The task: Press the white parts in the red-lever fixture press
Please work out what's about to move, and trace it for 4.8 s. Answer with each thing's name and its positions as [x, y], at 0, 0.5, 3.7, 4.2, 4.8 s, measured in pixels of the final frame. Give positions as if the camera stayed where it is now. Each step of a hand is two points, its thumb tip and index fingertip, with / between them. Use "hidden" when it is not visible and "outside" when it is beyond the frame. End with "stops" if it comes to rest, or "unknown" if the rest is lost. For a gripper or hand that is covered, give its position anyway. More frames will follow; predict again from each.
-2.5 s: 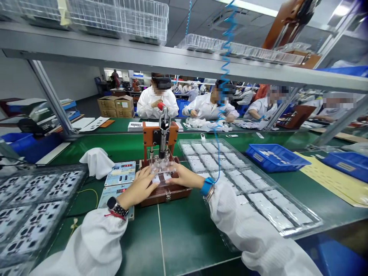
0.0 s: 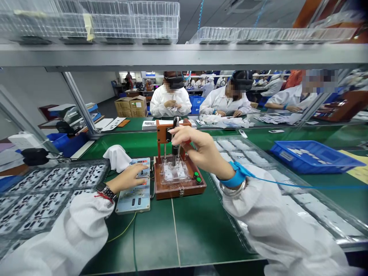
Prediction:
flat white plastic part: hidden hidden [76, 209] [69, 214] [62, 210]
left hand: [149, 180]/[150, 168] [146, 202]/[147, 174] [69, 224]/[87, 199] [73, 224]/[72, 217] [77, 211]/[66, 209]
right hand: [182, 144]/[174, 152] [202, 164]/[188, 166] unknown

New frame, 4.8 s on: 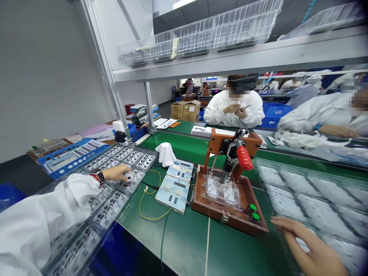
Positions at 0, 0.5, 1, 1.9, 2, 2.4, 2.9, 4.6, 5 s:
flat white plastic part: [128, 176] [209, 232] outside [239, 247] [238, 249] [262, 270] [260, 270] hidden [255, 270]
flat white plastic part: hidden [217, 229] outside [263, 269] [264, 269] outside [271, 269] stops
small stack of white parts: hidden [219, 233] outside outside outside outside outside stops
left hand: [135, 181]/[130, 176] [224, 227]/[221, 224] [280, 259]/outside [249, 264]/[246, 234] [239, 261]/[244, 233] outside/[273, 258] outside/[275, 258] unknown
right hand: [285, 232]/[274, 224] [237, 263]/[237, 218] outside/[259, 246] outside/[254, 241] outside/[254, 242] outside/[262, 247] [277, 231]/[258, 212] [181, 199]/[174, 191] [235, 161]/[229, 152]

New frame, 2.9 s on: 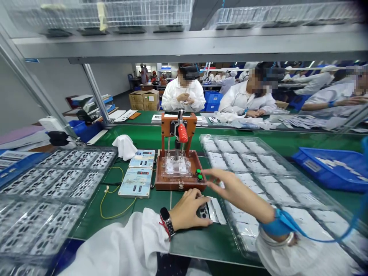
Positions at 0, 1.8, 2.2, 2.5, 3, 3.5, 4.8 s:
red press lever: [182, 133] [182, 133] [182, 135] [183, 130] [180, 96] stops
flat white plastic part: [170, 166] [170, 166] [170, 166] [170, 166] [170, 166] [170, 166] [230, 184]
flat white plastic part: [182, 166] [182, 166] [182, 166] [182, 166] [182, 166] [182, 166] [240, 178]
right hand: [209, 182]/[199, 173] [141, 185]/[133, 181] [176, 138]/[170, 131] [178, 136]/[177, 120] [205, 107]/[202, 109] [178, 172]/[178, 165] [222, 180]/[233, 178]

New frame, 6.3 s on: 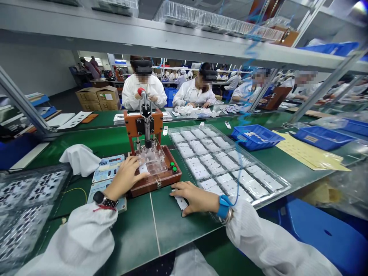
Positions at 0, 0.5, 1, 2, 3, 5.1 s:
flat white plastic part: [181, 202] [175, 186] [158, 166] stops
left hand: [149, 172]/[146, 160] [147, 169]/[148, 159] [147, 171]/[149, 160] [147, 171]/[149, 160] [148, 169]/[146, 155] [151, 170]/[147, 149]
right hand: [183, 218]/[169, 196] [175, 199]/[166, 177] [158, 173]/[153, 162] [158, 164]/[154, 157] unknown

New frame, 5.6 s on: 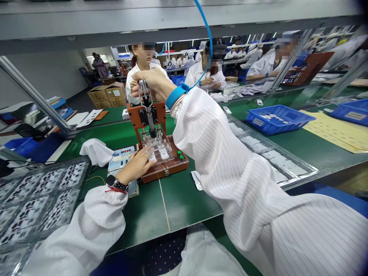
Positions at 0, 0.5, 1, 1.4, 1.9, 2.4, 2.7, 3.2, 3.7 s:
left hand: [157, 159]/[156, 151] [163, 164]/[161, 151] [127, 185]/[124, 161] [130, 189]/[128, 164] [130, 190]/[129, 165] [123, 191]/[123, 164] [125, 192]/[126, 164] [127, 195]/[132, 175] [205, 198]/[203, 176]

